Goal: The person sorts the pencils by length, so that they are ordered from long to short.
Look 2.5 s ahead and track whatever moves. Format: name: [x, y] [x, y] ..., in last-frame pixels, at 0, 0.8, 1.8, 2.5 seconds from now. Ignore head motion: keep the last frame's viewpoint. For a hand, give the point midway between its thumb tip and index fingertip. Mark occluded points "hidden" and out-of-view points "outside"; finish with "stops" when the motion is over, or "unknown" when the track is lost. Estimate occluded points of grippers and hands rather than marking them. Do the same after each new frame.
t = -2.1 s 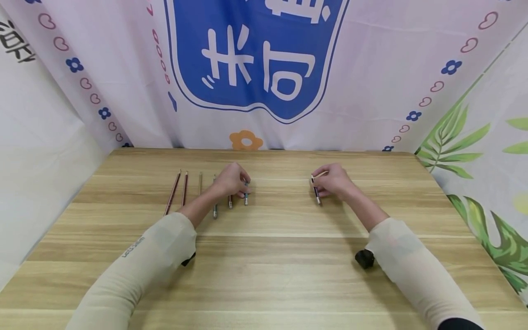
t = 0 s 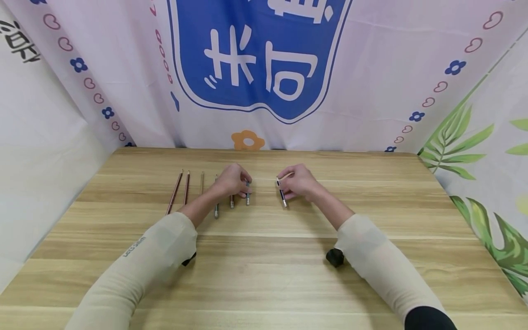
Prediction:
short dark pencil with eraser: [282, 194] [270, 194] [261, 192] [261, 192]
right hand: [271, 184] [259, 184] [252, 183] [252, 184]

